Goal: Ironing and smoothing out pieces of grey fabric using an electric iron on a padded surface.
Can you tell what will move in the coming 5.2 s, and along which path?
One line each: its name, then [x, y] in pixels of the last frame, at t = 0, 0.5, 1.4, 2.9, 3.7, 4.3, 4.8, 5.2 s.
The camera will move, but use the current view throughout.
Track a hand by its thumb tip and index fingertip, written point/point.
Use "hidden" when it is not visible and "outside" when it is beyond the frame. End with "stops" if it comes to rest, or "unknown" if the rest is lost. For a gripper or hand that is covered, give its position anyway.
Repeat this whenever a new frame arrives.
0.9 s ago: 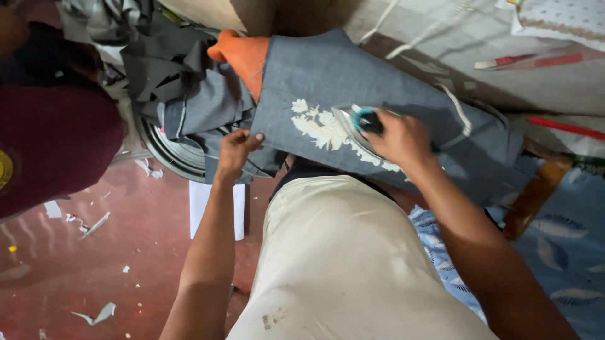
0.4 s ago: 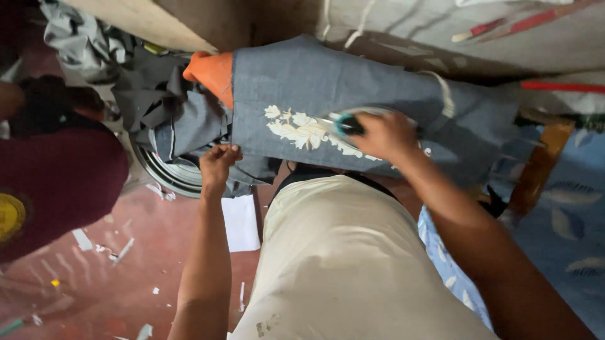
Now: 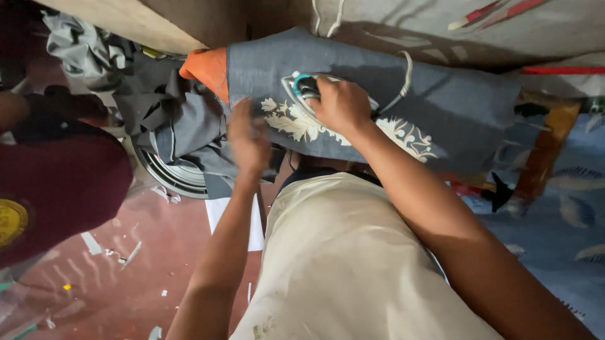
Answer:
electric iron with teal dial: [320, 96] [372, 120] [367, 113] [363, 122] [440, 103] [486, 103] [487, 105] [299, 86]
left hand: [263, 120]/[249, 100] [297, 109]/[275, 84] [294, 110]/[278, 85] [297, 107]/[281, 81] [300, 95]/[278, 68] [302, 97]/[279, 70] [255, 112]/[224, 96] [210, 160]/[177, 155]
right hand: [311, 103]/[322, 91] [369, 123]/[383, 114] [361, 113]/[378, 109] [354, 129]/[361, 111] [437, 97]/[459, 98] [483, 87]/[509, 96] [475, 114]/[503, 102] [296, 98]/[305, 83]

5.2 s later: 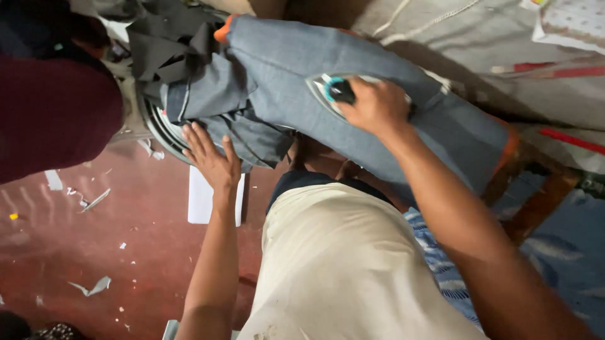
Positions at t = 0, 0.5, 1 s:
electric iron with teal dial: [348, 94] [315, 85] [437, 133]
left hand: [228, 138]/[195, 124] [281, 107]/[266, 79] [331, 113]/[319, 78]
right hand: [341, 105]/[354, 93] [307, 98]/[315, 83] [431, 140]/[452, 135]

